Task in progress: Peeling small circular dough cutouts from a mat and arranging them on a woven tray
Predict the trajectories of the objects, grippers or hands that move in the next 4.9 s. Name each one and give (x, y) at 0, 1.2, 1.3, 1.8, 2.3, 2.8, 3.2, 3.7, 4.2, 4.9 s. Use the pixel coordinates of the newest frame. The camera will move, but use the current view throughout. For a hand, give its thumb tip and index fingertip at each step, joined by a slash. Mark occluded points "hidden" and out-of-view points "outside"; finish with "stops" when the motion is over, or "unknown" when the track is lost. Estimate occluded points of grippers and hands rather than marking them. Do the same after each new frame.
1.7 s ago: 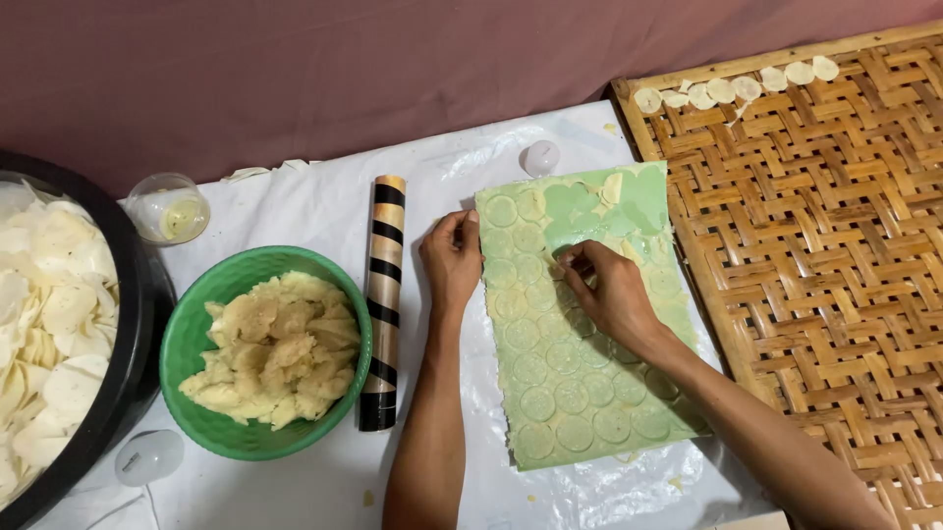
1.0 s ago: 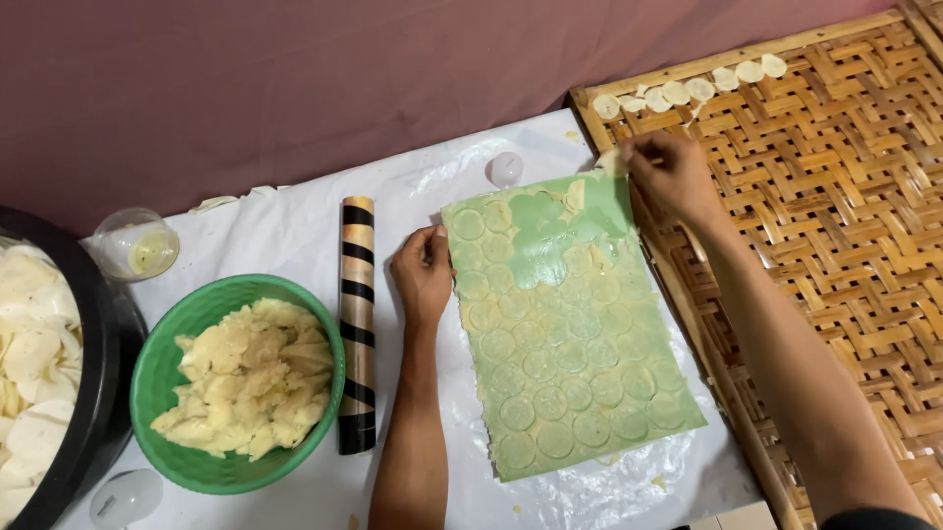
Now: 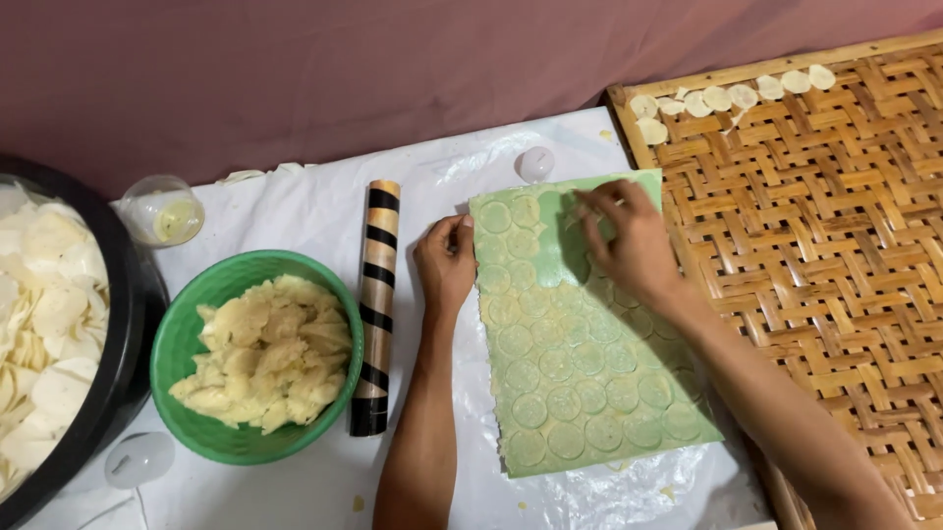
round dough cutout: (525, 211) (603, 190) (648, 163) (678, 129) stops
round dough cutout: (523, 243) (523, 243) (523, 243) (523, 243) (523, 243) (524, 255) (524, 264) (665, 161) (709, 124) (711, 127)
right hand: (584, 212)/(580, 198) (618, 186)/(618, 174) (664, 158)/(664, 152) (691, 121)/(693, 115) (682, 125)/(704, 102) (530, 241)/(527, 233) (538, 261)/(539, 252) (678, 161)/(679, 155) (726, 121)/(723, 121) (589, 206)/(590, 186)

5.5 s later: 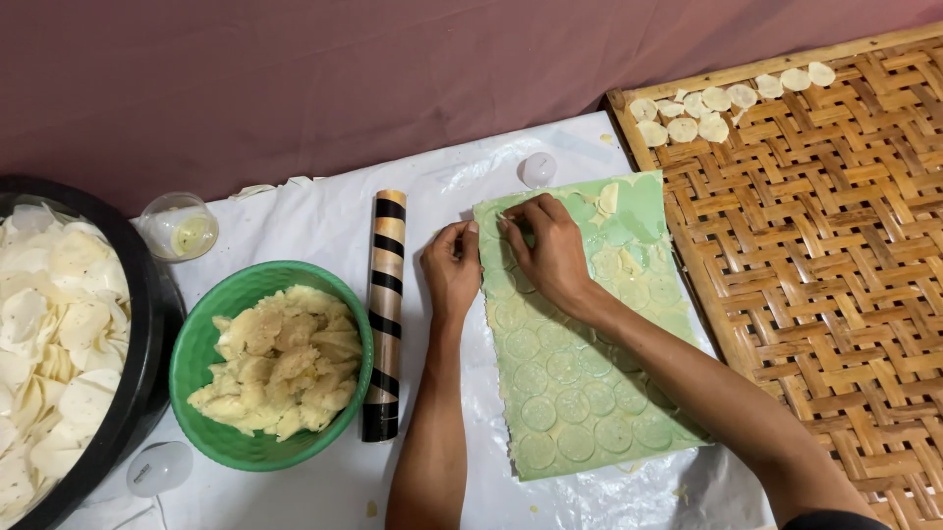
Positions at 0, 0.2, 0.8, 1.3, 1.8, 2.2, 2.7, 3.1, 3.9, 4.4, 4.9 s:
round dough cutout: (498, 222) (502, 235) (714, 152) (744, 114) stops
round dough cutout: (528, 278) (528, 278) (528, 278) (528, 278) (528, 278) (528, 278) (531, 278) (534, 277) (732, 149) (771, 106) (772, 108)
right hand: (504, 225)/(509, 219) (514, 238)/(514, 227) (730, 154)/(729, 149) (756, 110)/(758, 109) (758, 108)/(767, 109) (665, 177)/(673, 174) (533, 282)/(532, 269) (544, 280)/(542, 266) (746, 142)/(749, 134) (788, 101)/(797, 100) (782, 108)/(816, 89)

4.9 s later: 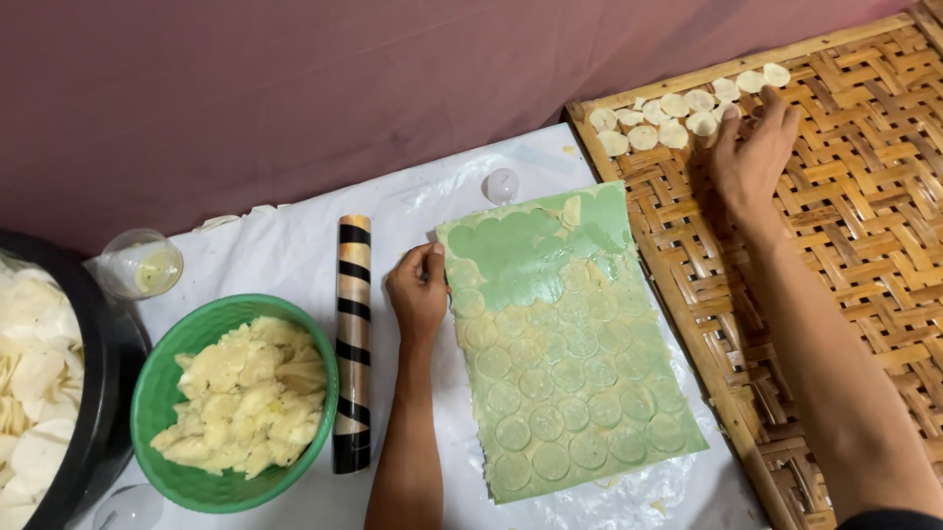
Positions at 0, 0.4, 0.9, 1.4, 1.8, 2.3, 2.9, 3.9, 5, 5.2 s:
round dough cutout: (579, 275) (584, 273) (590, 269) (596, 266) (693, 162) (748, 103) stops
round dough cutout: (464, 274) (464, 274) (464, 274) (464, 274) (464, 274) (464, 274) (464, 274) (460, 277) (768, 103) (770, 96)
right hand: (734, 110)/(765, 90) (589, 265)/(575, 253) (577, 269)/(577, 262) (623, 264)/(616, 253) (713, 159)/(718, 152) (775, 97)/(769, 94) (686, 137)/(689, 133) (472, 288)/(470, 277) (774, 103)/(775, 100) (782, 92)/(781, 88)

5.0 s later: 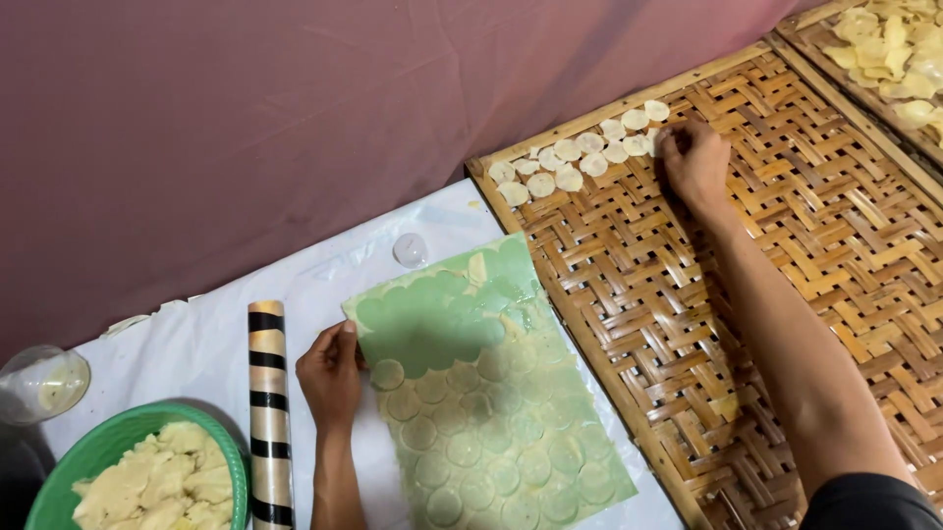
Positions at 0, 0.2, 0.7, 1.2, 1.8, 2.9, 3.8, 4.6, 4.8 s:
left hand: (351, 327)/(359, 324) (350, 328)/(359, 324) (348, 328)/(355, 325) (348, 329)/(355, 326) (348, 331)/(357, 329) (349, 333)/(358, 330) (343, 321)/(354, 318) (322, 335)/(318, 331) (328, 342)/(315, 328)
right hand: (662, 138)/(663, 135) (666, 128)/(666, 125) (673, 132)/(675, 123) (664, 136)/(668, 130) (679, 130)/(686, 127) (673, 147)/(676, 141) (420, 374)/(407, 352) (387, 383)/(380, 355) (392, 379)/(390, 365)

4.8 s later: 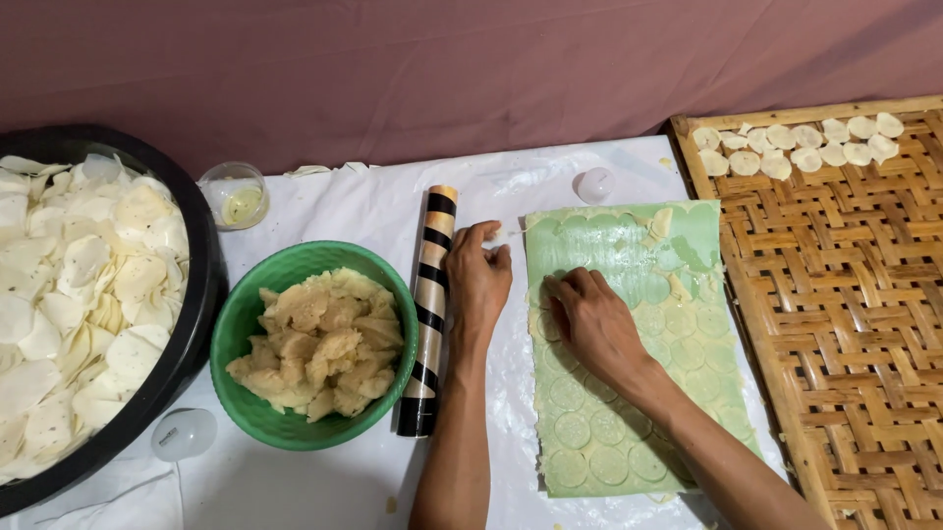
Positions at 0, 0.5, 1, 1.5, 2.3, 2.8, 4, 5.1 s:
round dough cutout: (544, 291) (548, 301) (715, 209) (718, 192) (725, 187) stops
left hand: (504, 250)/(499, 232) (528, 260)/(530, 269) (502, 251)/(498, 268) (503, 250)/(501, 267) (509, 243)/(507, 260) (508, 242)/(507, 259) (511, 243)/(511, 258) (538, 242)/(538, 238)
right hand: (553, 303)/(551, 291) (563, 305)/(565, 295) (719, 211)/(724, 208) (730, 192)/(731, 184) (576, 311)/(563, 290) (550, 307)/(544, 302) (644, 217)/(643, 225) (565, 235)/(534, 241)

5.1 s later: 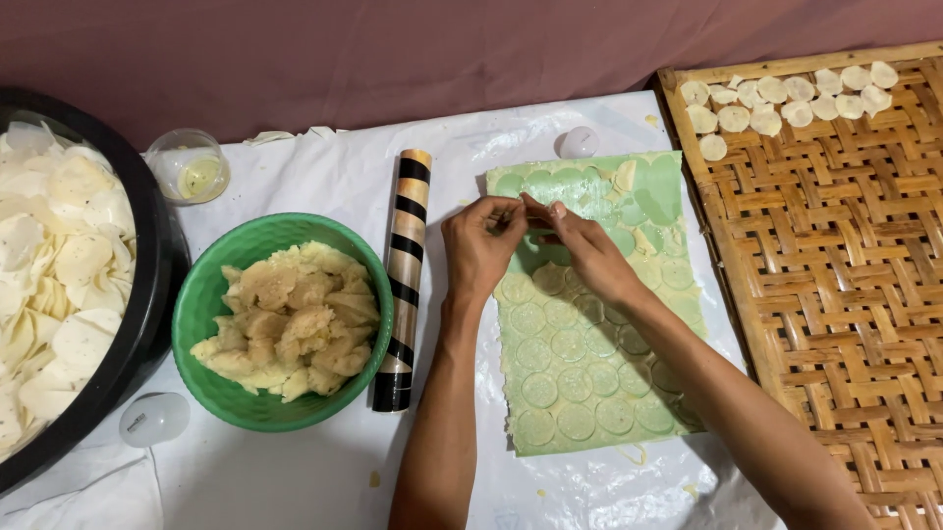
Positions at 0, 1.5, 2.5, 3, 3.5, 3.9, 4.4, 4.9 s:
round dough cutout: (517, 287) (719, 167) (747, 147) stops
round dough cutout: (676, 274) (676, 274) (676, 274) (684, 273) (692, 273) (756, 210) (763, 149) (780, 147)
left hand: (521, 211)/(521, 208) (494, 218)/(494, 228) stops
right hand: (548, 203)/(517, 210) (731, 169)/(733, 163) (693, 286)/(701, 274) (683, 284)/(691, 282) (705, 278)/(709, 271) (769, 215)/(769, 207) (771, 157)/(772, 151) (706, 229)/(719, 235)

